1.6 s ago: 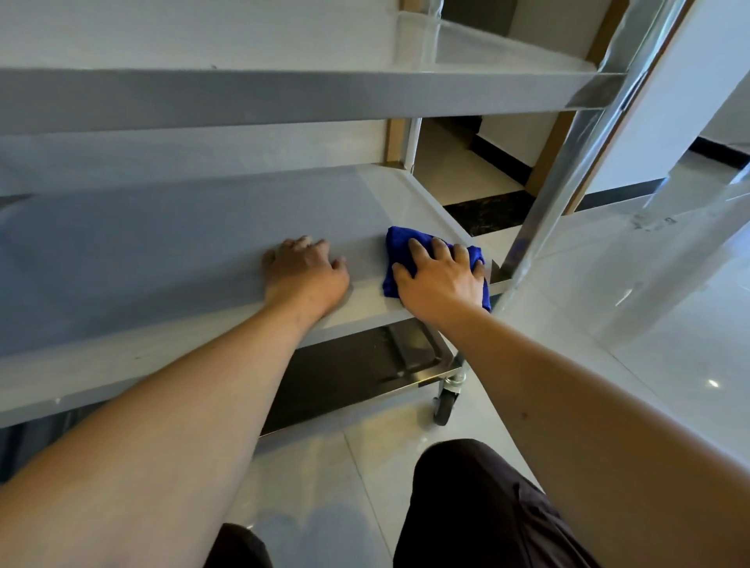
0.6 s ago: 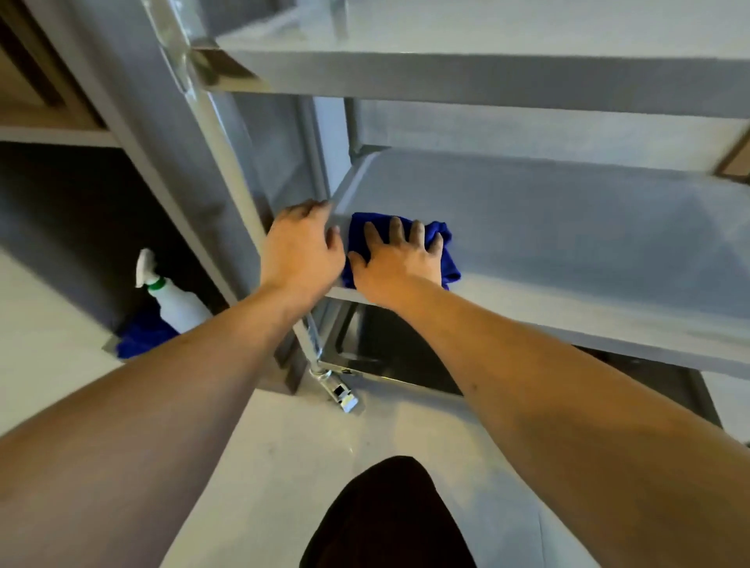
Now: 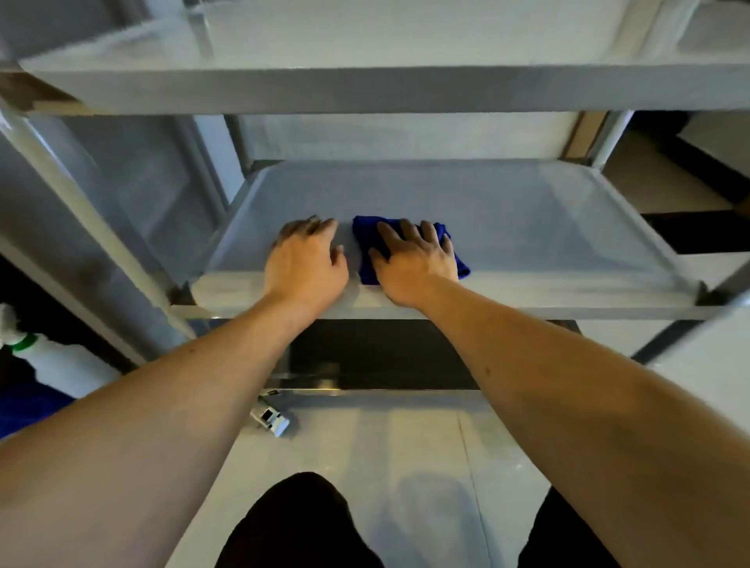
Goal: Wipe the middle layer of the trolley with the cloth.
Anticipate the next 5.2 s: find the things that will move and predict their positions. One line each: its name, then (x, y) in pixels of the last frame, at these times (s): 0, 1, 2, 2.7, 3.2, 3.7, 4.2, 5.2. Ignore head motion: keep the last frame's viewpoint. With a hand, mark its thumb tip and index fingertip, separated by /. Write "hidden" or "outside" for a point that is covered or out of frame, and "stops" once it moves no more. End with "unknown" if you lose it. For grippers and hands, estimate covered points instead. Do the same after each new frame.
blue cleaning cloth: (404, 244) (600, 216) (293, 216) (471, 215) (608, 210) (484, 190) (306, 191) (562, 188)
left hand: (339, 246)/(331, 220) (388, 238)/(361, 224) (266, 255)/(259, 252) (440, 222)/(425, 218) (435, 226)/(415, 230) (356, 217)/(337, 226) (280, 235)/(274, 243) (460, 215)/(451, 201)
right hand: (374, 247)/(380, 226) (562, 212)/(582, 201) (259, 225)/(266, 205) (446, 215)/(452, 196) (583, 203)/(597, 195) (452, 191)/(465, 176) (272, 201)/(284, 181) (539, 186)/(552, 175)

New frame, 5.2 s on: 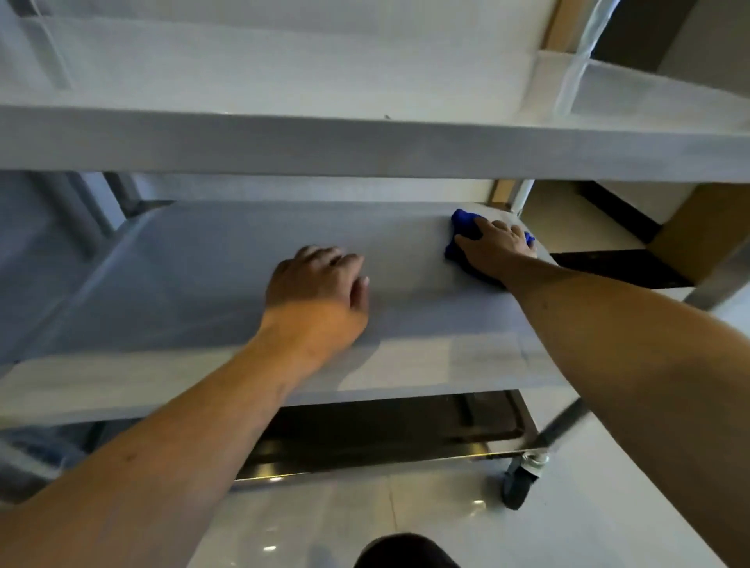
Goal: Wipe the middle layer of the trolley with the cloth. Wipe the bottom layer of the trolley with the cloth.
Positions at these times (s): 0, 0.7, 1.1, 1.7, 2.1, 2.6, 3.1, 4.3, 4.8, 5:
blue cleaning cloth: (483, 240) (477, 324) (224, 397) (168, 457) (187, 439) (215, 369) (215, 330) (244, 416) (276, 334) (277, 318)
left hand: (360, 279)/(354, 259) (360, 310)/(353, 285) (79, 369)/(79, 346) (60, 509)/(64, 487) (132, 457)/(135, 432) (165, 425)/(150, 405) (166, 427)/(150, 407) (186, 422)/(177, 399) (205, 417)/(208, 393) (205, 417)/(210, 395)
right hand: (459, 238)/(473, 225) (430, 321)/(451, 301) (170, 430)/(193, 376) (133, 481)/(146, 437) (151, 463)/(161, 424) (193, 374)/(203, 345) (202, 331)/(211, 318) (219, 435)/(238, 396) (256, 344)/(276, 319) (259, 327)/(279, 307)

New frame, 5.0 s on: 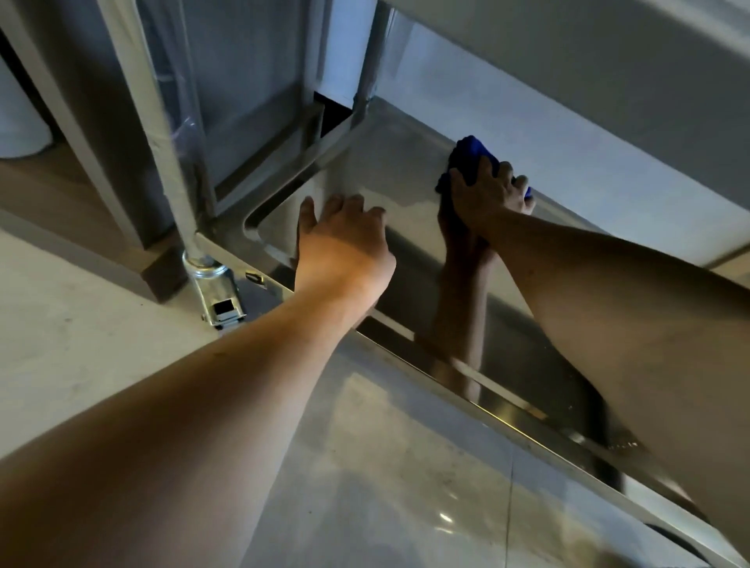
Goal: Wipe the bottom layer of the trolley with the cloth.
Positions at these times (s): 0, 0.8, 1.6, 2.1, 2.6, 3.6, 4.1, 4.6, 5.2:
blue cleaning cloth: (478, 176) (466, 292) (546, 300) (549, 224) (549, 252) (626, 394) (630, 296) (624, 262) (643, 378)
left hand: (369, 237)/(380, 215) (394, 247)/(372, 232) (484, 286)/(474, 260) (487, 289)/(470, 267) (487, 289)/(468, 273) (566, 338)/(546, 305) (576, 336)/(547, 309) (575, 336)/(544, 309) (570, 352)/(548, 311)
right hand: (455, 172)/(482, 165) (430, 302)/(449, 258) (522, 302)/(539, 268) (531, 223)/(548, 208) (528, 258)/(540, 237) (619, 401)/(625, 356) (613, 298)/(628, 275) (606, 261)/(616, 250) (623, 383)/(635, 343)

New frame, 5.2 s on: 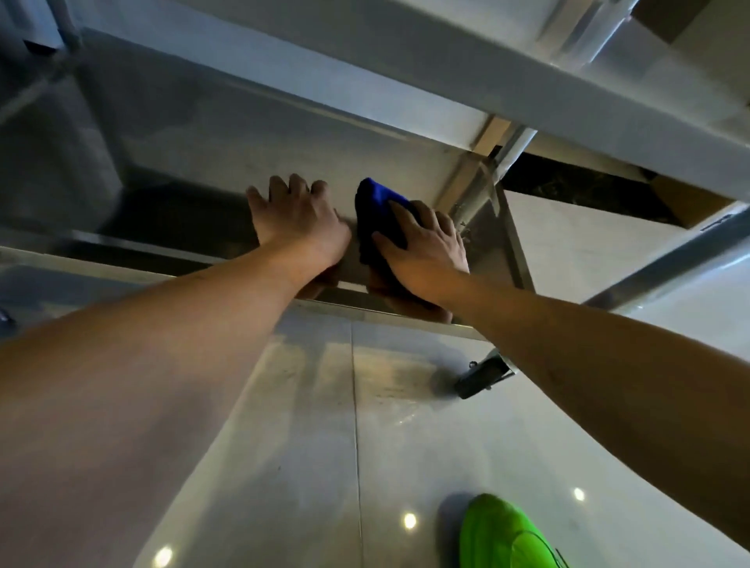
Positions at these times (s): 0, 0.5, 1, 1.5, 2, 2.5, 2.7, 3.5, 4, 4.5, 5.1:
blue cleaning cloth: (396, 225) (449, 262) (471, 206) (465, 174) (428, 150) (216, 102) (156, 96) (281, 168) (488, 231) (376, 249) (68, 200)
left hand: (338, 224)/(316, 197) (412, 237)/(402, 212) (412, 233)/(399, 222) (414, 228)/(397, 216) (364, 199)/(341, 190) (139, 170)/(116, 153) (66, 165)/(47, 147) (213, 169)/(202, 145) (394, 211)/(378, 190) (362, 184)/(345, 167) outside
right hand: (377, 233)/(388, 200) (431, 271)/(443, 239) (453, 207)/(468, 190) (450, 170)/(466, 159) (411, 153)/(436, 137) (187, 111)/(207, 97) (113, 111)/(131, 87) (262, 179)/(269, 146) (474, 236)/(487, 212) (338, 253)/(354, 218) (3, 225)/(29, 183)

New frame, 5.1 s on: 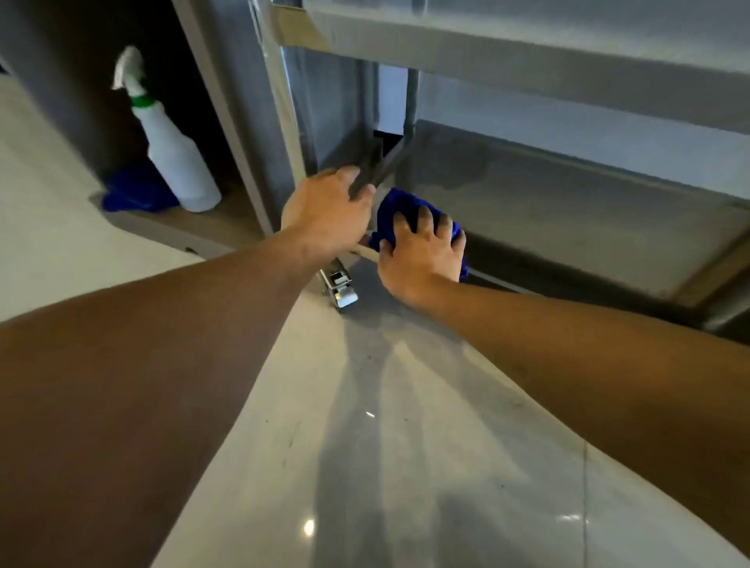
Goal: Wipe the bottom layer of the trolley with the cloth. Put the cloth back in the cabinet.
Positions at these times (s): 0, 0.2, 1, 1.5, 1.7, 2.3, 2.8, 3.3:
blue cleaning cloth: (416, 230) (387, 226) (430, 264) hidden hidden hidden hidden hidden
left hand: (369, 180)/(360, 167) (350, 189)/(342, 172) (377, 230)/(359, 207) unknown
right hand: (385, 241)/(397, 217) (361, 251)/(363, 216) (424, 284)/(413, 236) unknown

